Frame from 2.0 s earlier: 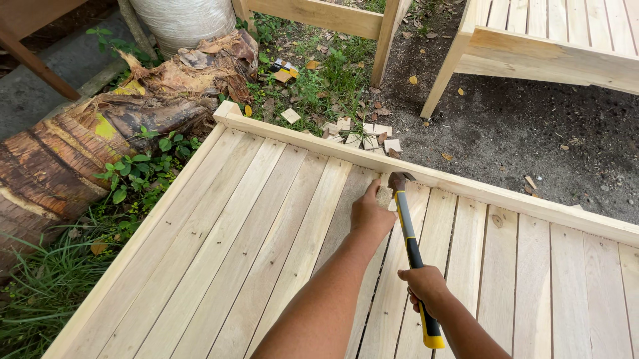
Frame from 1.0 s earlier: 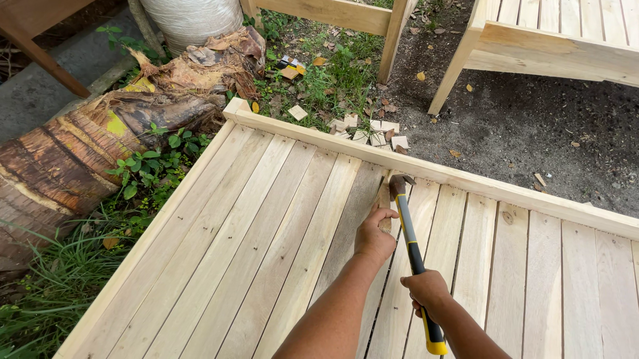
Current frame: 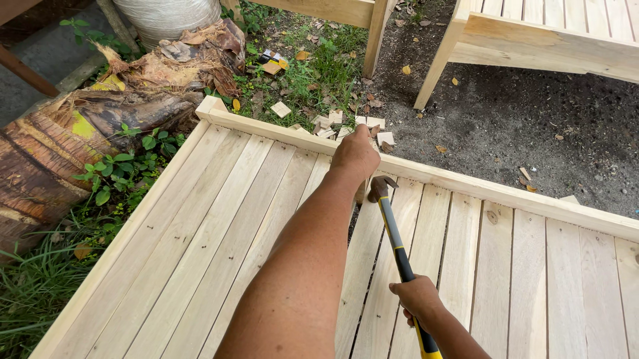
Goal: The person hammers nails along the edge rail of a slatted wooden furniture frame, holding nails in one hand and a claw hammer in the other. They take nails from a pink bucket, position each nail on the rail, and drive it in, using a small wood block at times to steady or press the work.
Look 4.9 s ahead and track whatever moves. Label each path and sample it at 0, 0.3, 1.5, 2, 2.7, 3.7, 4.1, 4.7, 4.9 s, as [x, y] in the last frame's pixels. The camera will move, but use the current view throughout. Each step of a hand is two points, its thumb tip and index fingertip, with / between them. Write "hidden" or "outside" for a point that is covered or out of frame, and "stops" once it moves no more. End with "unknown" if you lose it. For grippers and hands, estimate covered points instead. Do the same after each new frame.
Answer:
claw hammer with yellow and black handle: [399, 251] [397, 252] [395, 247] [394, 245] [380, 221] [370, 231] [365, 233] [373, 228] [375, 234]
small wood wedge block: [362, 184] [360, 195] [310, 165] [321, 162] [306, 158] [317, 162] [318, 167] [327, 164] [327, 165]
left hand: [367, 153]/[364, 136] [371, 183]/[366, 173] [305, 165]/[293, 150] [320, 161]/[310, 157] [314, 157]/[301, 146] [329, 170]/[319, 168] [337, 169]/[322, 167] [334, 174]/[322, 167] [335, 178]/[326, 173]
right hand: [391, 289]/[401, 294] [385, 288]/[394, 294] [384, 285]/[392, 291] [381, 284]/[392, 290] [366, 259]/[380, 267] [364, 265]/[375, 277] [360, 266]/[369, 276] [364, 262]/[376, 275] [368, 269]/[378, 279]

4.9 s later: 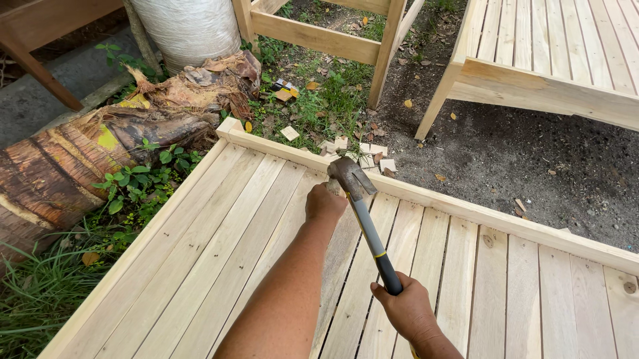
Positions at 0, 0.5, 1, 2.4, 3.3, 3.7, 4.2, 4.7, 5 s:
claw hammer with yellow and black handle: [378, 252] [380, 251] [386, 257] [391, 284] [407, 272] [399, 257] [394, 264] [400, 241] [401, 246]
left hand: [341, 199]/[334, 194] [342, 201]/[334, 195] [361, 199]/[347, 188] [343, 203]/[342, 191] [347, 207]/[345, 197] [346, 208]/[341, 196] [357, 191]/[343, 179] [342, 195]/[336, 186] [341, 194]/[337, 188]
right hand: [371, 284]/[380, 295] [372, 281]/[379, 291] [375, 287]/[385, 299] [385, 318]/[397, 334] [401, 310]/[414, 321] [389, 290]/[402, 301] [391, 299]/[405, 309] [390, 279]/[402, 290] [388, 278]/[403, 289]

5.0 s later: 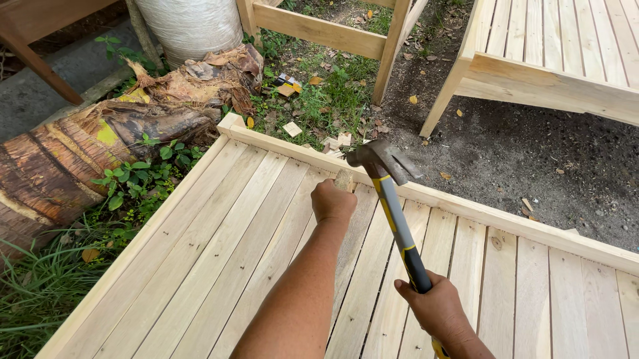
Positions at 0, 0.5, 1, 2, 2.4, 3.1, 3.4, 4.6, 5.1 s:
claw hammer with yellow and black handle: [407, 248] [424, 236] [400, 241] [414, 206] [407, 234] [400, 240] [387, 249] [394, 255] [386, 264]
left hand: [345, 194]/[340, 187] [347, 205]/[345, 197] [346, 201]/[343, 194] [344, 199]/[341, 193] [346, 200]/[343, 194] [345, 200]/[343, 193] [355, 206]/[344, 185] [341, 207]/[344, 184] [358, 208]/[356, 189]
right hand: [393, 282]/[409, 294] [410, 268]/[424, 281] [398, 271]/[412, 279] [398, 234]/[412, 249] [398, 264]/[412, 275] [388, 270]/[399, 278] [376, 279]/[386, 288] [388, 288]/[399, 296] [376, 291]/[386, 303]

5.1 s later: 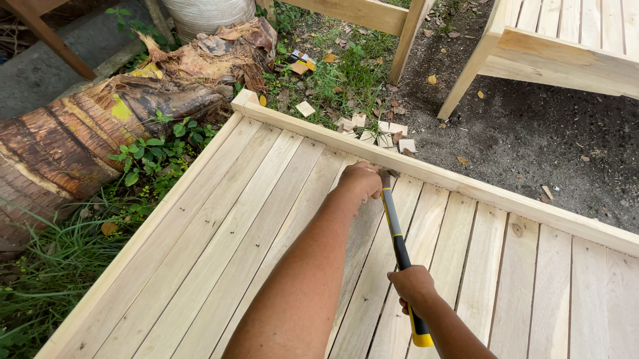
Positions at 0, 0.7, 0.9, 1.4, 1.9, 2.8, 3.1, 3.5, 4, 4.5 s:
claw hammer with yellow and black handle: [400, 247] [399, 248] [400, 246] [400, 246] [397, 246] [402, 246] [402, 246] [401, 243] [388, 188] [367, 209]
small wood wedge block: [365, 170] [366, 192] [356, 205] [362, 190] [351, 181] [332, 165] [329, 169] [326, 148] [320, 150] [314, 156]
left hand: [375, 190]/[373, 171] [394, 204]/[399, 192] [367, 202]/[374, 185] [363, 224]/[377, 209] [388, 204]/[396, 194] [330, 166]/[331, 143] [326, 174]/[327, 149] [323, 144]/[315, 131] [321, 153]/[306, 142] [324, 161]/[313, 151]
right hand: [389, 274]/[398, 286] [388, 276]/[398, 288] [389, 276]/[400, 287] [390, 278]/[400, 287] [384, 277]/[392, 287] [390, 279]/[401, 288] [390, 279]/[400, 287] [389, 280]/[400, 286] [370, 230]/[385, 240] [365, 251]/[376, 259]

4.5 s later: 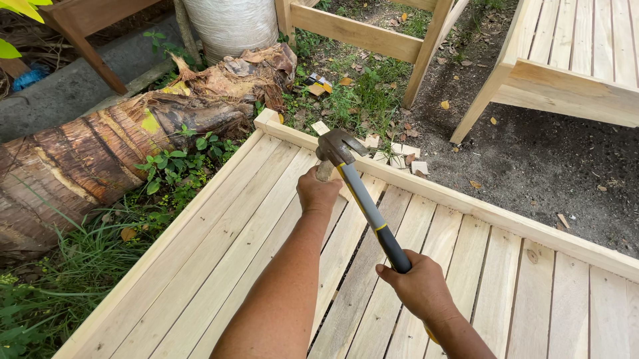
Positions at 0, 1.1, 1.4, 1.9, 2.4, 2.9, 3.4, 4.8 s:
claw hammer with yellow and black handle: [381, 229] [381, 239] [399, 226] [397, 230] [393, 244] [394, 253] [403, 238] [413, 266]
small wood wedge block: [330, 176] [332, 182] [340, 178] [344, 179] [341, 182] [342, 187] [347, 177] [352, 180]
left hand: [340, 180]/[329, 170] [343, 190]/[333, 181] [344, 188]/[334, 178] [342, 193]/[337, 184] [344, 193]/[340, 187] [345, 198]/[342, 192] [344, 191]/[341, 186] [353, 199]/[347, 191]
right hand: [378, 270]/[389, 279] [382, 278]/[393, 285] [389, 264]/[401, 276] [391, 268]/[402, 281] [393, 281]/[405, 294] [393, 288]/[402, 297] [395, 270]/[405, 281] [405, 302]/[416, 312]

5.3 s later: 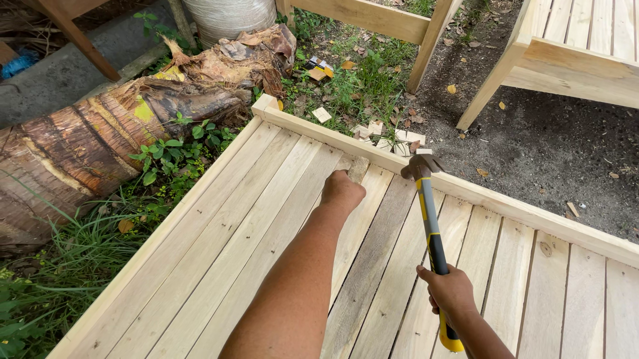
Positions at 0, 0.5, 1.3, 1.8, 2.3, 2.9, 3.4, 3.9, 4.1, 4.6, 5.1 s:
claw hammer with yellow and black handle: [434, 242] [426, 226] [429, 224] [419, 230] [417, 245] [407, 269] [322, 290] [170, 354] outside outside outside
left hand: [357, 189]/[352, 182] [360, 190]/[356, 184] [360, 190]/[358, 185] [360, 191]/[356, 186] [360, 189]/[349, 176] [334, 211]/[316, 190] [254, 258]/[237, 228] outside/[93, 346] outside outside outside
right hand: [416, 271]/[431, 284] [409, 254]/[423, 265] [415, 252]/[429, 263] [408, 257]/[421, 267] [404, 276]/[416, 283] [388, 298]/[404, 307] [333, 336]/[355, 341] outside outside outside outside

